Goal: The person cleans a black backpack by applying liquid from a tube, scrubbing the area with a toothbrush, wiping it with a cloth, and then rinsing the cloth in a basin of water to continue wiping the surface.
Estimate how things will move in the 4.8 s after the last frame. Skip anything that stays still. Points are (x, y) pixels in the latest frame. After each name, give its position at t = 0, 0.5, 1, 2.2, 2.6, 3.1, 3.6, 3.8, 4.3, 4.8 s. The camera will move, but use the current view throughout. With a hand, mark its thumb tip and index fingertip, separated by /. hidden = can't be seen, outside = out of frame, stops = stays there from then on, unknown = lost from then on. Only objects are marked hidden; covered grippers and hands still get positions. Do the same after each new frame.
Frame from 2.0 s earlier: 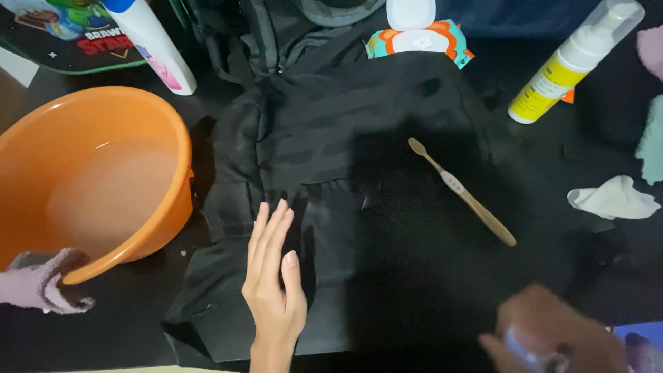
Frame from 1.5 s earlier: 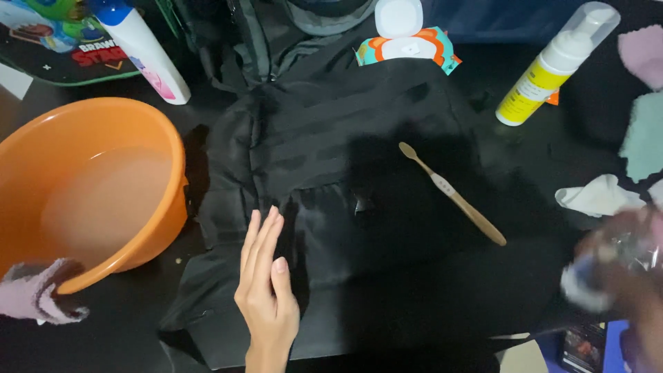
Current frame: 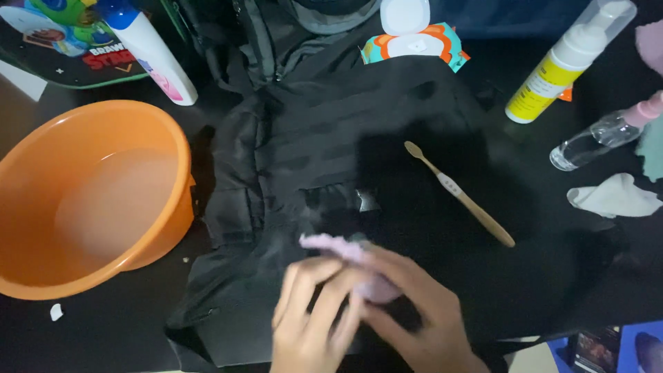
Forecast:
pink and grey cloth: (357, 264) (318, 219) (426, 224) (396, 208) (371, 188) (359, 188) (407, 175) (401, 168) (410, 200) (426, 244)
left hand: (358, 288)/(356, 272) (332, 270)/(286, 214) (339, 278)/(310, 220) (378, 243)/(377, 218) (356, 257)/(327, 204) stops
right hand: (370, 312)/(380, 247) (335, 252)/(313, 223) (433, 268)/(418, 213) (420, 243)/(405, 204) (379, 226)/(359, 197) (395, 225)/(361, 191) (417, 225)/(389, 185) (414, 207)/(388, 164) (432, 237)/(412, 198) (442, 282)/(404, 245)

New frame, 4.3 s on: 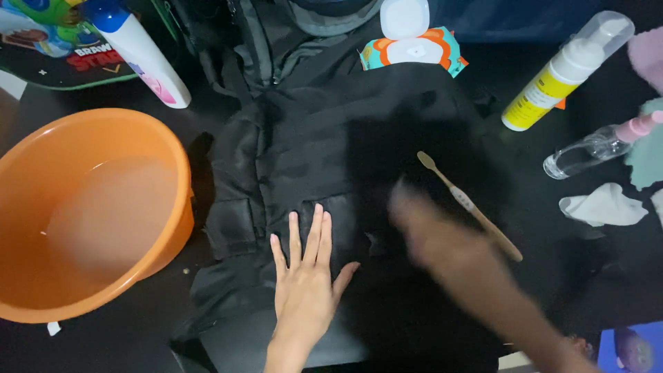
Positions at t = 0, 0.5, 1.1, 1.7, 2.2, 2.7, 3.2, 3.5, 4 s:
pink and grey cloth: (408, 212) (422, 251) (337, 239) (333, 220) (266, 274) (139, 202) (117, 168) (158, 200) (124, 185)
left hand: (356, 264)/(326, 214) (359, 265)/(327, 217) (341, 284)/(303, 229) (339, 251)/(349, 214) (237, 294)/(247, 236) (148, 213)/(145, 207) (130, 162)/(118, 203) (133, 217)/(146, 199) (103, 159)/(116, 160)
right hand: (428, 246)/(410, 208) (436, 286)/(400, 251) (369, 269)/(360, 217) (389, 233)/(394, 192) stops

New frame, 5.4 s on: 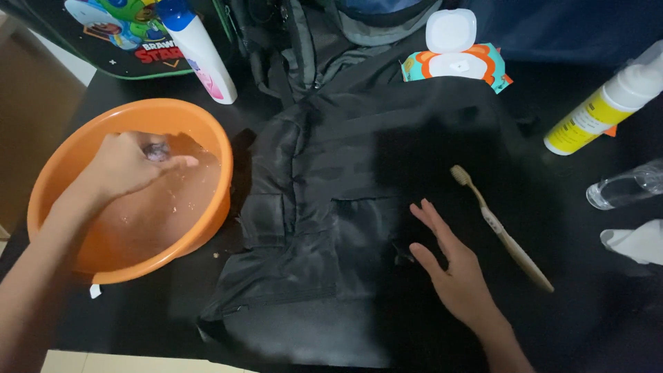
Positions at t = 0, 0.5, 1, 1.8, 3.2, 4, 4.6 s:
pink and grey cloth: (155, 152) (156, 146) (153, 156) (142, 139) (133, 122) (119, 110) (109, 96)
left hand: (191, 158)/(179, 149) (187, 141)/(174, 159) (170, 130)/(158, 175) (171, 123)/(154, 162) (135, 90)/(143, 120) (127, 88)/(136, 135) (136, 73)/(138, 123)

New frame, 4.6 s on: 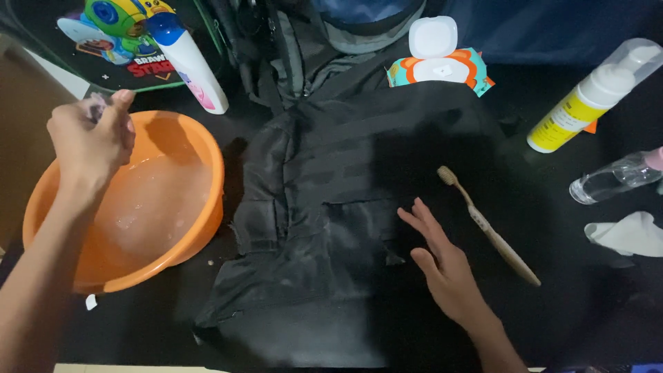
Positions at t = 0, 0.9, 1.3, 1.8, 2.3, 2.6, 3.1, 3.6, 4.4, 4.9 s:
pink and grey cloth: (102, 110) (99, 124) (63, 92) (137, 125) (384, 231) (377, 221) (418, 183) (413, 212) (368, 222) (370, 251)
left hand: (128, 87)/(131, 135) (90, 96)/(119, 136) (41, 57)/(77, 100) (142, 120)/(135, 146) (373, 205)/(386, 201) (369, 203)/(374, 169) (322, 210)/(322, 162) (382, 264)/(387, 260) (305, 255)/(319, 211) (321, 239)/(335, 209)
right hand: (413, 243)/(420, 200) (418, 245)/(418, 203) (415, 244)/(419, 201) (408, 245)/(417, 199) (385, 237)/(386, 185) (412, 210)/(405, 211) (424, 192)/(423, 178) (452, 182)/(450, 171) (323, 283)/(321, 236) (327, 334)/(330, 272)

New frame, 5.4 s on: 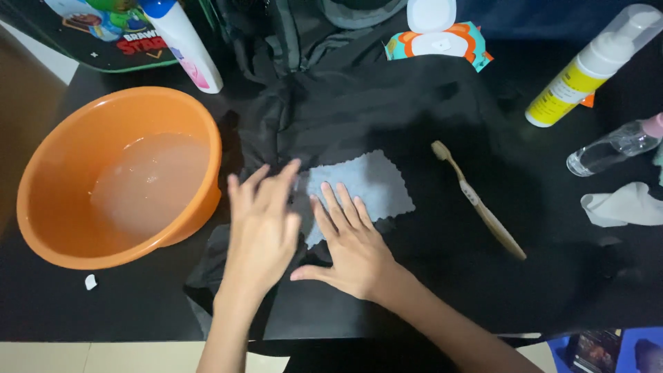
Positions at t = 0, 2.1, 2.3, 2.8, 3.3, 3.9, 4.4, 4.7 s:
pink and grey cloth: (357, 192) (532, 215) (618, 176) (395, 114) (436, 119) (415, 104) (376, 148) (362, 171)
left hand: (289, 216)/(298, 170) (350, 247)/(353, 243) (336, 145)/(336, 148) (314, 180)/(306, 153) (320, 194)/(300, 156) (320, 195)/(309, 165) stops
right hand: (293, 278)/(315, 199) (617, 219)/(567, 190) outside (382, 151)/(375, 136) (385, 147)/(392, 145) (380, 135)/(380, 124) (372, 187)/(361, 180) (340, 212)/(336, 196)

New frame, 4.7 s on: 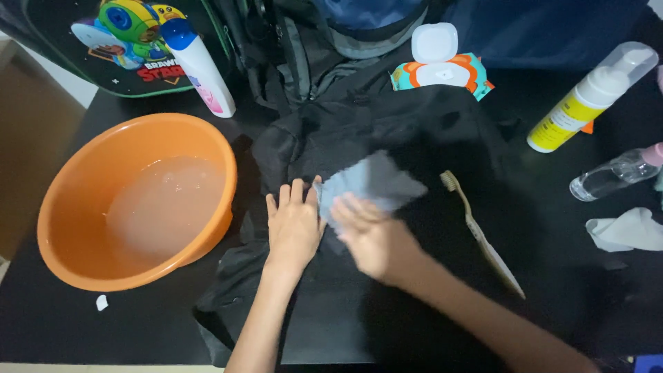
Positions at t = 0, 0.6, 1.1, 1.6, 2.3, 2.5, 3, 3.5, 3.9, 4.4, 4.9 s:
pink and grey cloth: (368, 192) (442, 162) (429, 197) (426, 237) (334, 270) (330, 276) (348, 260) (451, 243) (369, 256) (353, 136) (434, 263)
wooden toothbrush: (479, 234) (479, 234) (479, 234) (479, 234) (479, 234) (509, 244) (594, 194) (581, 207) stops
left hand: (324, 211)/(316, 186) (328, 215)/(318, 177) (335, 213)/(331, 176) (288, 258)/(290, 223) (346, 300)/(336, 256) (332, 297)/(340, 284) (318, 249)/(326, 236) (464, 274)/(487, 254) (376, 292)/(411, 264) (327, 129)/(341, 110) (410, 251)/(417, 245)
right hand: (346, 231)/(342, 216) (450, 187)/(445, 182) (432, 211)/(404, 176) (408, 291)/(406, 244) (446, 265)/(458, 227) (504, 264)/(510, 250) (589, 211)/(598, 193) (517, 232)/(524, 204) (503, 246)/(503, 221) (481, 254)/(483, 223) (480, 251)/(482, 223)

